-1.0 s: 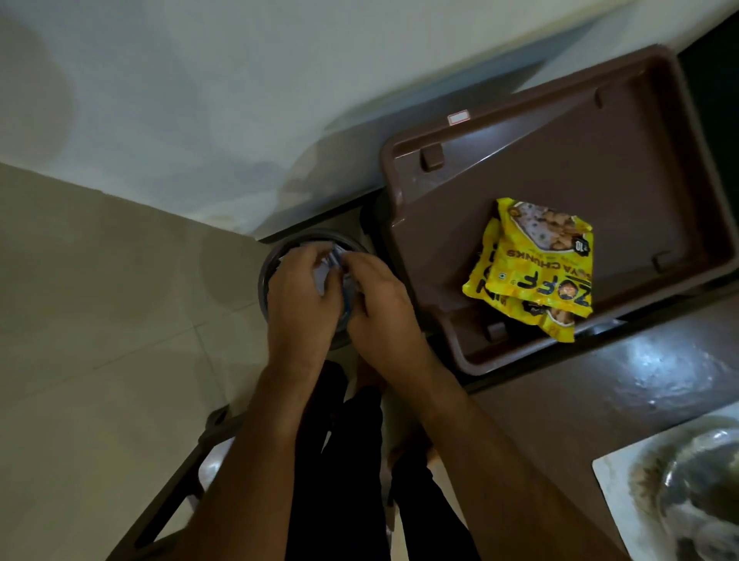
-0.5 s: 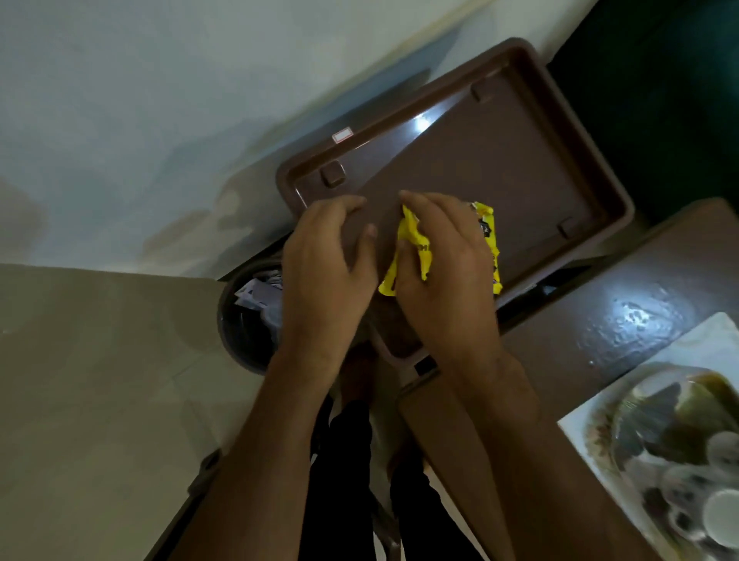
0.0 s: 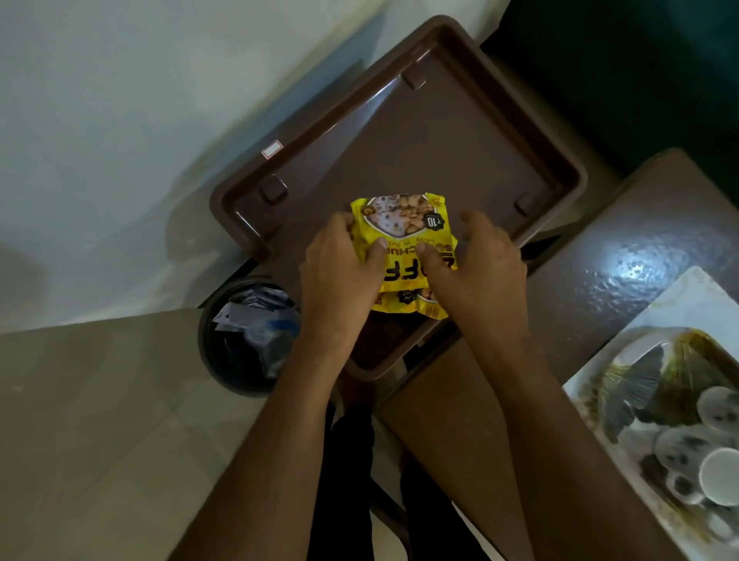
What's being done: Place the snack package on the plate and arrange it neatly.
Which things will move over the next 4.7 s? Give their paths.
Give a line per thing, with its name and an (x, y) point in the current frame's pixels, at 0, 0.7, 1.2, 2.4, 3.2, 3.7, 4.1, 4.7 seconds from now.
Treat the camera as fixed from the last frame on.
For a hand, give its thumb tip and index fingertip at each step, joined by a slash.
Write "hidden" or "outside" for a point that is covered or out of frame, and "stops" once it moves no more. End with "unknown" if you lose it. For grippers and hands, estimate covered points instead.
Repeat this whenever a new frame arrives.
yellow soya chunks packet: (403, 239) (420, 213) (409, 230) (512, 195) (508, 207) (543, 229) (604, 280) outside
yellow soya chunks packet: (406, 298) (406, 298) (406, 298) (394, 233) (398, 211) (418, 191) (521, 209) (721, 347)
left hand: (383, 235)/(364, 220) (418, 230)/(421, 188) (443, 202)/(422, 174) (368, 238)/(374, 198) (399, 242)/(381, 214) (414, 232)/(405, 202) (496, 235)/(479, 200) (655, 295)/(652, 295)
right hand: (422, 244)/(454, 215) (431, 226)/(464, 112) (420, 228)/(428, 210) (512, 206)/(515, 195) (507, 217)/(508, 204) (528, 252)/(540, 222) (595, 304)/(605, 264) outside

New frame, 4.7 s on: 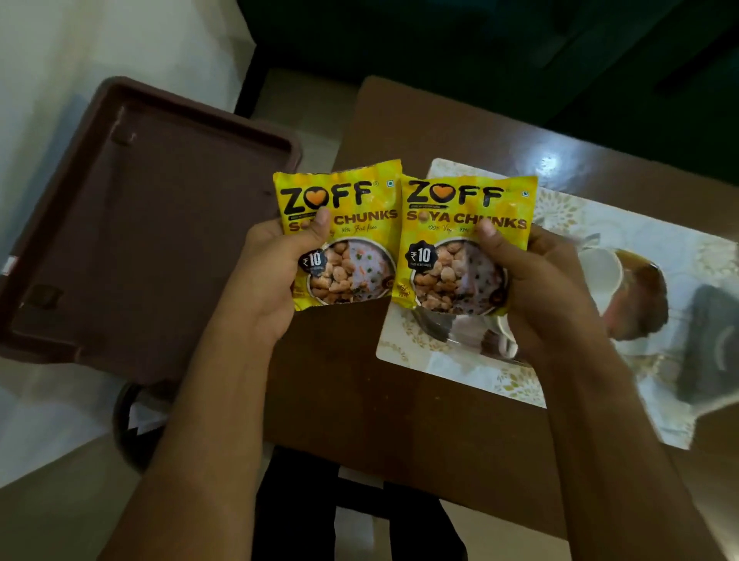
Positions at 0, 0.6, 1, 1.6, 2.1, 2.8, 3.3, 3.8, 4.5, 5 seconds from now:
yellow soya chunks packet: (464, 244) (701, 294) (685, 316) (640, 318) (643, 317) (636, 316) (631, 317) (632, 317) (652, 318) (652, 318)
yellow soya chunks packet: (341, 235) (445, 245) (453, 263) (456, 269) (457, 267) (461, 271) (453, 270) (450, 269) (464, 270) (464, 270)
left hand: (332, 214)/(340, 213) (431, 225)/(436, 219) (445, 244)/(447, 239) (457, 255)/(414, 214) (476, 272)/(466, 220) (467, 264)/(439, 213) (437, 252)/(422, 234) (435, 257)/(422, 240) (518, 301)/(492, 261) (531, 337)/(516, 285)
right hand: (478, 228)/(470, 224) (727, 281)/(717, 274) (708, 305)/(716, 293) (654, 310)/(696, 294) (617, 310)/(656, 276) (659, 309)/(705, 292) (669, 319)/(673, 314) (666, 320)/(658, 320) (608, 331)/(642, 312) (568, 347)/(608, 317)

